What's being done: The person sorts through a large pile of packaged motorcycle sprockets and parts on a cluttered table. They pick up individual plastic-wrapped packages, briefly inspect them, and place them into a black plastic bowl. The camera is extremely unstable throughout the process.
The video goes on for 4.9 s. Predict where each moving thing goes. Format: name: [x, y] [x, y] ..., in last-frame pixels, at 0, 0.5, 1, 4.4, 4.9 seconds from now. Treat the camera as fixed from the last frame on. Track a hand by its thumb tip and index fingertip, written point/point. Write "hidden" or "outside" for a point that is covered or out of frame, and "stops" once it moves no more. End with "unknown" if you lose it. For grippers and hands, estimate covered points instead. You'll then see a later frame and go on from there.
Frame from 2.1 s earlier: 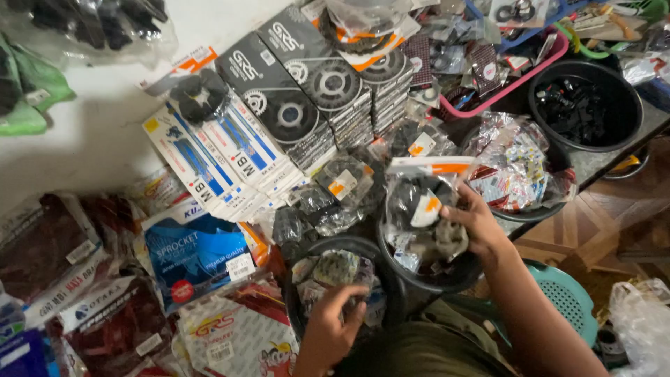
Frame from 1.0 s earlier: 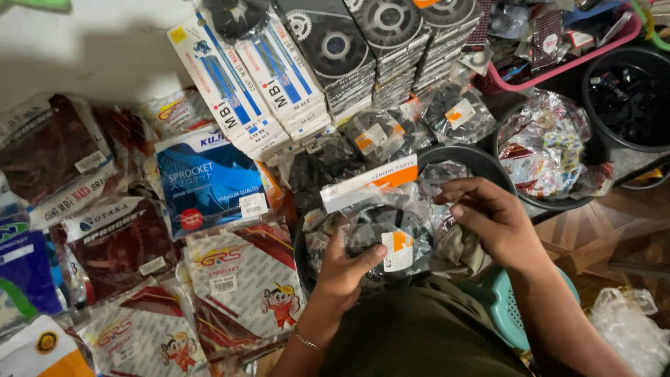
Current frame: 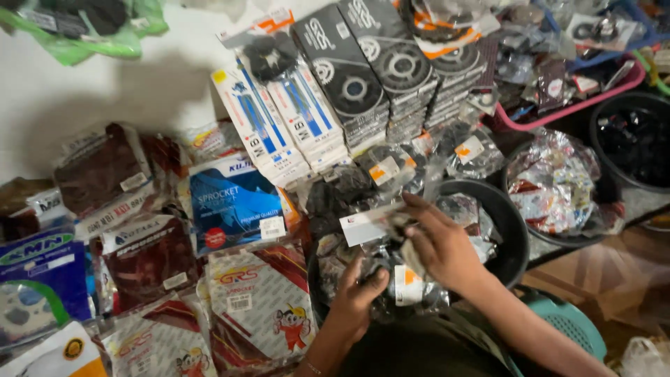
grey-beige cleaning rag: [410, 243] [464, 246] [433, 252] hidden [431, 223]
bagged black part with white-orange header card: [389, 262] [353, 112] outside outside outside
clear bag with black round part, orange-white label: [467, 150] [467, 150] [467, 150] [427, 256] [410, 255]
left hand: [385, 274]/[388, 246] [329, 122]/[331, 115] [371, 65]/[356, 18] [398, 230]/[382, 200] unknown
right hand: [412, 234]/[404, 211] [470, 241]/[463, 228] [442, 267]/[439, 253] [483, 272]/[449, 246] [390, 259]/[395, 227]

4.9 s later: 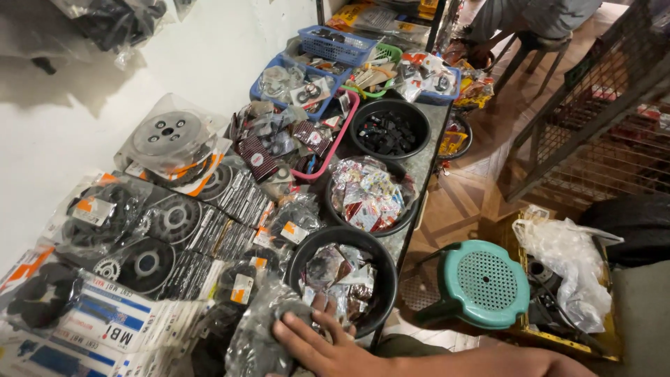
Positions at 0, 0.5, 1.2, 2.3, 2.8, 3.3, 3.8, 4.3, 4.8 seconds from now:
grey-beige cleaning rag: [296, 319] [321, 312] [341, 306] [328, 223] [308, 232] [327, 250] [351, 222] [312, 366] outside
clear bag with black round part, orange-white label: [314, 353] [292, 372] [96, 212] hidden hidden [97, 252] stops
clear bag with large black round part, orange-white label: [293, 228] [293, 228] [293, 228] [293, 228] [298, 241] [303, 252] [314, 207] outside [303, 376]
right hand: outside/[268, 353] [343, 318]/[316, 294] [362, 323]/[341, 317] [323, 215]/[315, 205] [300, 250]/[296, 219] [318, 253]/[311, 236] [338, 197]/[330, 187] [306, 368]/[282, 329] outside

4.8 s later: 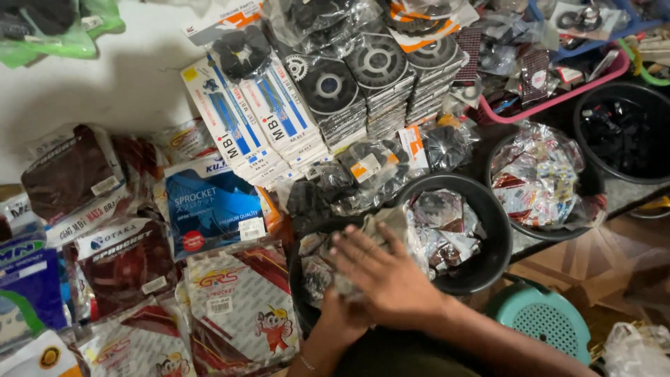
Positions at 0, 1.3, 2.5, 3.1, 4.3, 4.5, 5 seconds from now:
grey-beige cleaning rag: [361, 257] [410, 264] [483, 177] [468, 254] [382, 219] [428, 218] [390, 256]
clear bag with large black round part, orange-white label: [382, 246] [349, 72] [355, 79] stops
bagged black damper with white-orange header card: [442, 146] [442, 146] [467, 151] [461, 192] [357, 268] [295, 210] [225, 37]
left hand: [350, 264]/[381, 261] [376, 114]/[355, 64] [317, 260]/[321, 253] [371, 259]/[386, 232] [356, 286]/[357, 278] [285, 212]/[282, 198] [229, 46]/[196, 15]
right hand: [345, 296]/[334, 248] [409, 263]/[397, 248] [466, 179]/[483, 131] [493, 233]/[480, 216] [403, 237]/[383, 205] [430, 231]/[422, 209] [404, 255]/[392, 237]

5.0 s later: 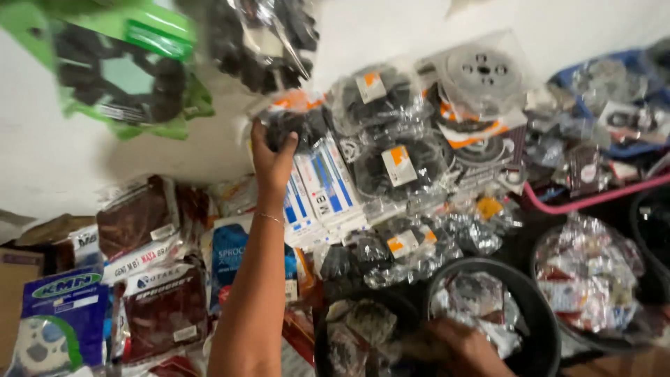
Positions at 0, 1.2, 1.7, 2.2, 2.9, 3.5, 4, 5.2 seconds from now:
grey-beige cleaning rag: [421, 348] [486, 257] [517, 264] [555, 349] outside [410, 371] [464, 311] [428, 255]
bagged black damper with white-orange header card: [290, 126] [307, 136] stops
clear bag with black part, red label: hidden [490, 243] [532, 230] [546, 286] [388, 345] outside [347, 308] [325, 187]
left hand: [293, 136]/[271, 111] [369, 371]/[375, 367] outside unknown
right hand: [436, 349]/[425, 327] [488, 260]/[493, 231] [537, 258]/[536, 244] [573, 340]/[569, 325] outside/[516, 358] [394, 370]/[395, 338] [450, 319]/[455, 301] [414, 266]/[425, 250]

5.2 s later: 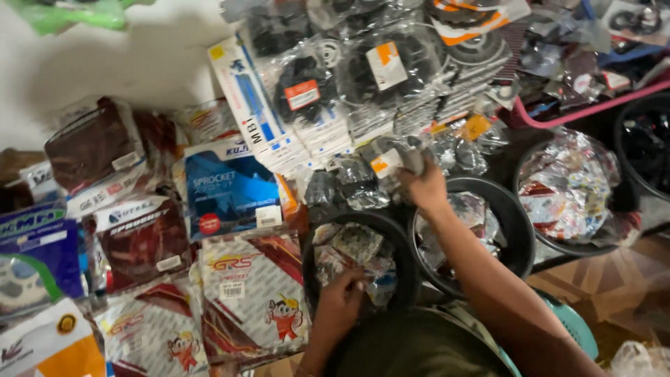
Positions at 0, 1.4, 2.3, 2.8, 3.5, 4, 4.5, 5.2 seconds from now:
grey-beige cleaning rag: [414, 162] [458, 248] [416, 219] [433, 236] [434, 227] [425, 158] [472, 216] [408, 269]
small clear bag with black part, orange-white label: [389, 162] [399, 238] [411, 276] [184, 115] [216, 41] [217, 49] stops
clear bag with black ring part, orange-white label: hidden [406, 158] [406, 158] [406, 158] [406, 158] [403, 166] [419, 219] [397, 276]
left hand: [361, 284]/[365, 277] [409, 257]/[403, 214] [402, 291]/[407, 270] [217, 143]/[196, 119] [247, 80]/[233, 35] [332, 251]/[339, 243] [368, 254]/[374, 220] [402, 277]/[404, 260]
right hand: [398, 174]/[410, 158] [439, 257]/[438, 228] [405, 228]/[408, 223] [429, 244]/[428, 235] [430, 237]/[433, 219] [416, 175]/[432, 144] [454, 227]/[459, 218] [391, 294]/[392, 239]

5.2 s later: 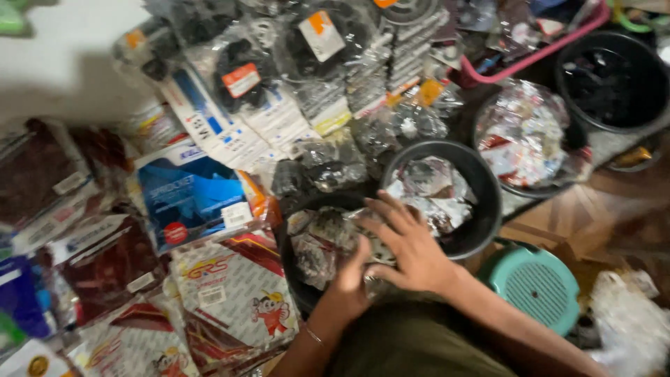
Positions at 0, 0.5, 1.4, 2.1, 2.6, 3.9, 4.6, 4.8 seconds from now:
grey-beige cleaning rag: [379, 243] [422, 185] [437, 186] [430, 114] [482, 128] [452, 226] [470, 214] [439, 227]
clear bag with black ring part, orange-white label: [372, 251] [395, 249] [346, 22] [326, 24] [329, 3] stops
crinkled clear bag with dark part, orange-white label: hidden [424, 110] [424, 110] [417, 110] [459, 98] [449, 186] [403, 187] [387, 167]
left hand: [376, 251]/[377, 234] [390, 259]/[396, 244] [364, 61]/[343, 1] [348, 75]/[325, 7] [370, 228]/[368, 202] [379, 196]/[415, 200] [396, 209]/[389, 177] [366, 173]/[351, 130]
right hand: [365, 270]/[360, 216] [408, 201]/[416, 174] [425, 194]/[427, 176] [423, 129]/[438, 97] [464, 138]/[482, 132] [415, 248]/[420, 213] [463, 221]/[470, 198] [439, 238]/[440, 225]

